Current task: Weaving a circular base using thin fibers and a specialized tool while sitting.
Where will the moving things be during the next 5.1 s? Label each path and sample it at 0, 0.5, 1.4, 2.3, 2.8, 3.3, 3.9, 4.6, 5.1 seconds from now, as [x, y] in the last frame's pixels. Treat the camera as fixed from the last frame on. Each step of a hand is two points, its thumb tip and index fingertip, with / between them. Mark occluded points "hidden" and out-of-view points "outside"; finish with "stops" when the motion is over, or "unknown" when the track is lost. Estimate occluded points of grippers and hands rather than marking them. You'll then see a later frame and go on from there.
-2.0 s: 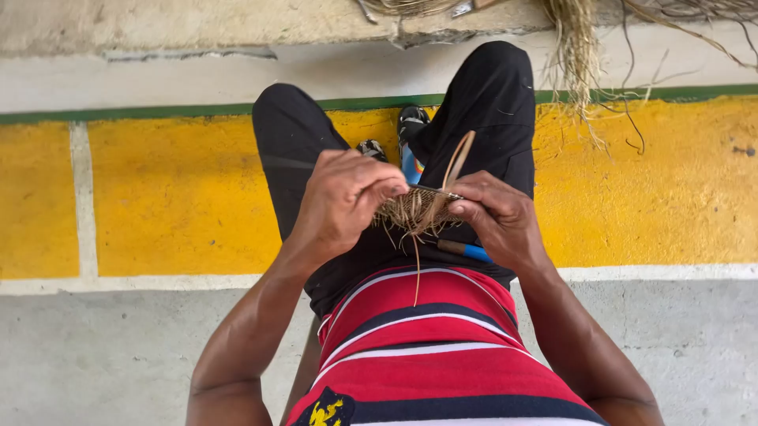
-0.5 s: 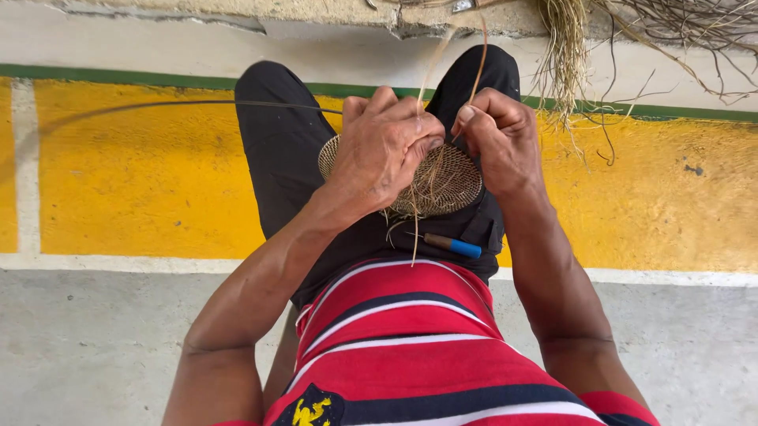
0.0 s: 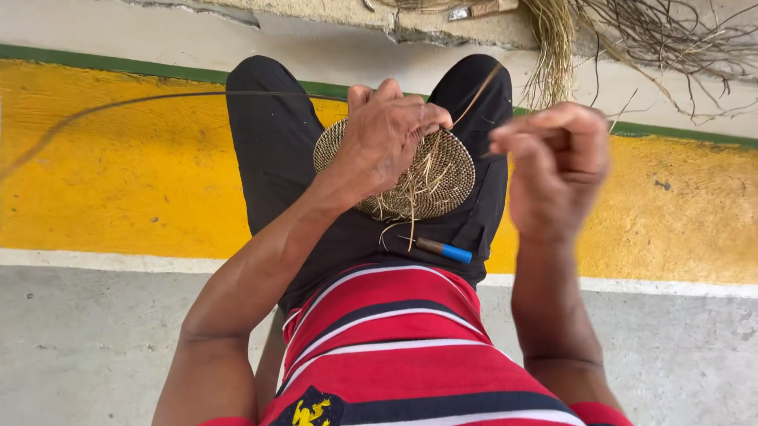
round woven fiber base: [396, 168] [397, 165] [398, 166] [397, 184] [407, 178] [413, 179] [404, 174] stops
thin tan weaving fiber: [486, 83] [500, 74] [507, 105] [491, 157] [464, 113] [452, 122] [488, 67] [492, 80] [477, 138]
long dark core strand: [154, 97] [164, 85] [164, 88] [167, 118] [186, 108] [211, 111] [179, 128] [178, 123] [189, 127]
left hand: [428, 128]/[449, 123] [429, 130]/[455, 121] [433, 143]/[454, 129] [438, 165]/[439, 160] [440, 151]/[442, 151] [448, 148]/[448, 148] [429, 133]/[453, 127] stops
right hand: [530, 140]/[542, 121] [472, 143]/[482, 138] [451, 151]/[457, 146] [476, 107]/[471, 106] [498, 38]/[490, 43] [470, 62]/[478, 94] [509, 124]/[524, 119] [457, 143]/[467, 141] [453, 131]/[445, 123]

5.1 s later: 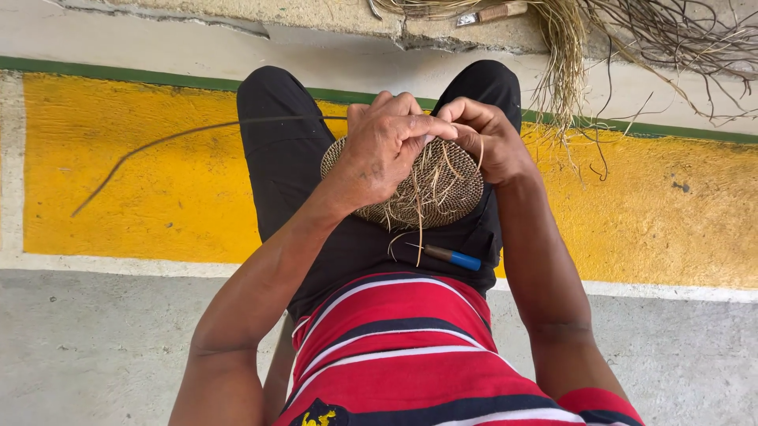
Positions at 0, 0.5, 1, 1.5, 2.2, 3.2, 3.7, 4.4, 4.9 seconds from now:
thin tan weaving fiber: [477, 138] [458, 139] [452, 90] [468, 68] [481, 88] [456, 113] [452, 107] [466, 67] [477, 67]
long dark core strand: [189, 131] [188, 126] [181, 126] [181, 131] [179, 129] [186, 126] [190, 130] [165, 104] [170, 122]
left hand: [433, 135]/[453, 133] [440, 132]/[454, 134] [436, 130]/[451, 132] [437, 131]/[444, 129] [436, 126]/[447, 123] [438, 146]/[451, 144] [439, 136]/[451, 136] [427, 123]/[439, 122] [422, 122]/[442, 117]
right hand: [453, 132]/[444, 124] [458, 109]/[452, 114] [471, 13]/[474, 51] [468, 135]/[486, 116] [440, 147]/[448, 136] [455, 103]/[449, 107] [453, 79]/[457, 108] [504, 134]/[495, 116] [457, 126]/[463, 118]

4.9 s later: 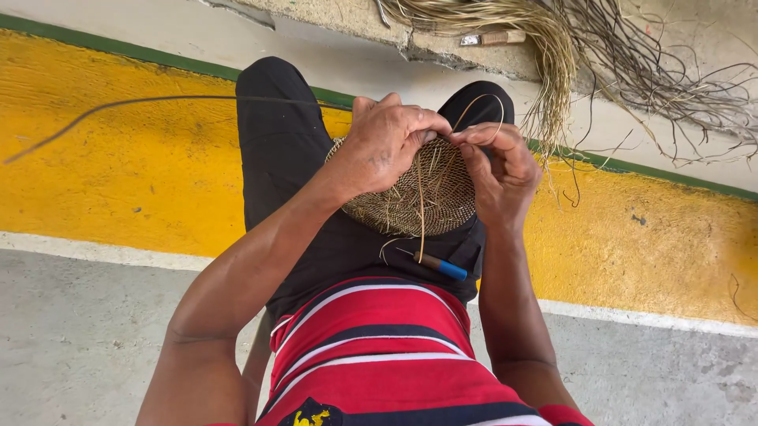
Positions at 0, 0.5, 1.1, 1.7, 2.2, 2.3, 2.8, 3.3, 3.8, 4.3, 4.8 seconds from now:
thin tan weaving fiber: [489, 95] [485, 103] [474, 152] [459, 110] [473, 107] [469, 89] [476, 87] [472, 96] [475, 94] [465, 109] [448, 150]
long dark core strand: [172, 98] [166, 102] [183, 108] [200, 113] [184, 100] [169, 94] [170, 97] [171, 103] [170, 105] [174, 105] [194, 109]
right hand: [462, 147]/[471, 140] [456, 146]/[464, 140] [451, 140]/[449, 134] [475, 76]/[472, 106] [526, 113]/[523, 95] [503, 155]/[500, 136] [458, 137]/[460, 127] [453, 138]/[454, 131] [461, 137]/[462, 129] [447, 138]/[449, 136] [442, 142]/[436, 136]

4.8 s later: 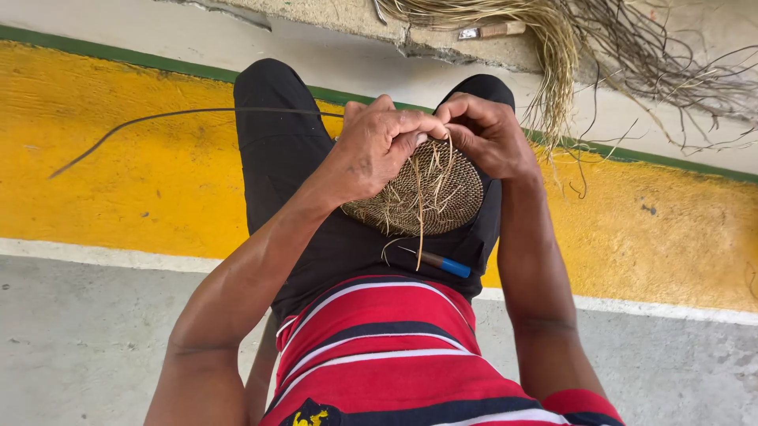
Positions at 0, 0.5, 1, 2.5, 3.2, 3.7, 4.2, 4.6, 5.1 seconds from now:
thin tan weaving fiber: [449, 140] [504, 142] [440, 120] [449, 114] [457, 137] [476, 131] [494, 126] [481, 122] [478, 126]
long dark core strand: [189, 111] [206, 112] [192, 95] [170, 110] [202, 90] [189, 74] [173, 65] [147, 64] [150, 72]
left hand: [428, 136]/[442, 134] [430, 135]/[444, 135] [430, 133]/[435, 132] [420, 127]/[437, 121] [438, 168]/[462, 166] [442, 149]/[442, 154] [432, 142]/[449, 139] [427, 140]/[442, 140] [425, 137]/[444, 138]
right hand: [442, 131]/[436, 125] [453, 114]/[440, 108] [438, 79]/[453, 114] [437, 136]/[438, 128] [462, 134]/[457, 133] [457, 108]/[457, 118] [524, 145]/[516, 128] [461, 152]/[471, 141] [456, 153]/[466, 143]

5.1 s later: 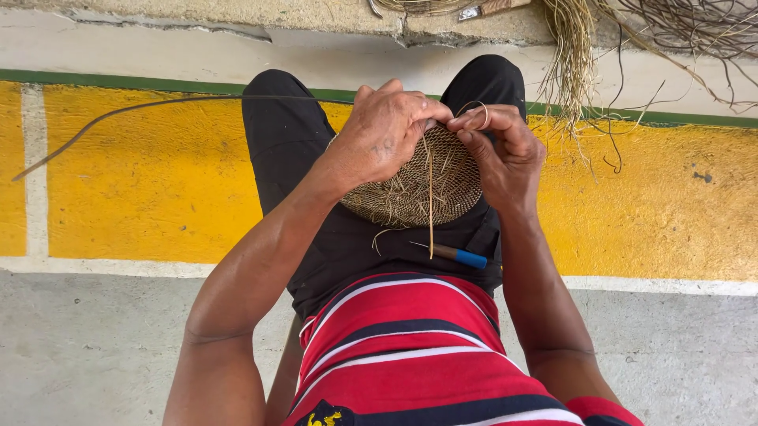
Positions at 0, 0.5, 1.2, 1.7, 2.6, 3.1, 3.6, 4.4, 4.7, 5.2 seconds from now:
thin tan weaving fiber: [480, 104] [459, 156] [496, 124] [452, 123] [465, 119] [457, 129] [444, 163] [442, 112] [445, 118] [448, 132]
long dark core strand: [166, 102] [166, 98] [169, 98] [189, 92] [152, 106] [153, 108] [158, 123] [170, 106] [147, 104] [166, 131]
left hand: [428, 124]/[448, 122] [427, 153]/[456, 144] [437, 143]/[441, 145] [435, 141]/[443, 141] [429, 138]/[444, 131] [427, 139]/[444, 128] [428, 159]/[449, 151] [424, 143]/[432, 142] [423, 133]/[439, 123] [425, 142]/[437, 127]
right hand: [461, 135]/[469, 124] [474, 143]/[472, 140] [452, 130]/[440, 123] [456, 89]/[472, 125] [442, 155]/[446, 141] [443, 144]/[455, 137] [443, 151]/[435, 146] [448, 91]/[475, 122] [462, 89]/[457, 113] [444, 155]/[446, 145]

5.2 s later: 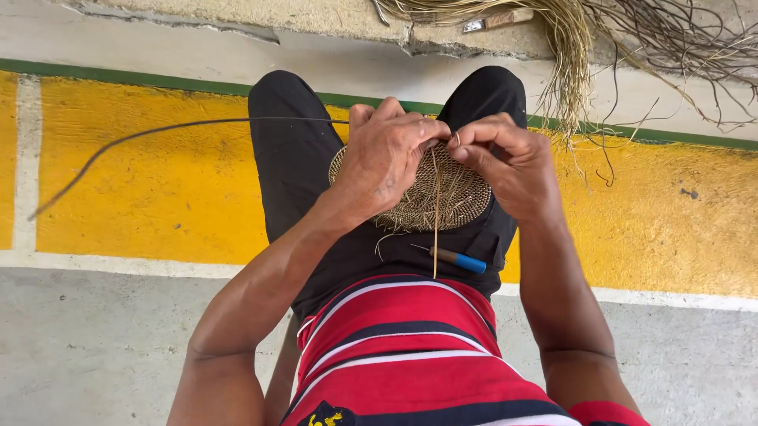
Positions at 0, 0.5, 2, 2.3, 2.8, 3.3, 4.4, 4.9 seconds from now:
round woven fiber base: [410, 180] [408, 181] [427, 203] [425, 213] [400, 218] [408, 218] [429, 211] [416, 189]
thin tan weaving fiber: [456, 136] [462, 132] [427, 159] [450, 165] [431, 226] [450, 215] [448, 172] [450, 161]
long dark core strand: [172, 127] [174, 131] [223, 141] [157, 180] [225, 198] [246, 180] [201, 126] [208, 115]
left hand: [433, 146]/[446, 131] [428, 145]/[446, 130] [430, 183]/[437, 170] [419, 209]/[435, 196] [341, 226]/[330, 220] [358, 220]/[345, 210] [426, 220]/[436, 203] [444, 171]/[445, 163]
right hand: [451, 159]/[454, 149] [454, 147]/[463, 137] [422, 131]/[453, 150] [440, 233]/[448, 199] [444, 266]/[439, 248] [452, 261]/[442, 244] [452, 226]/[467, 200] [454, 144]/[446, 158]

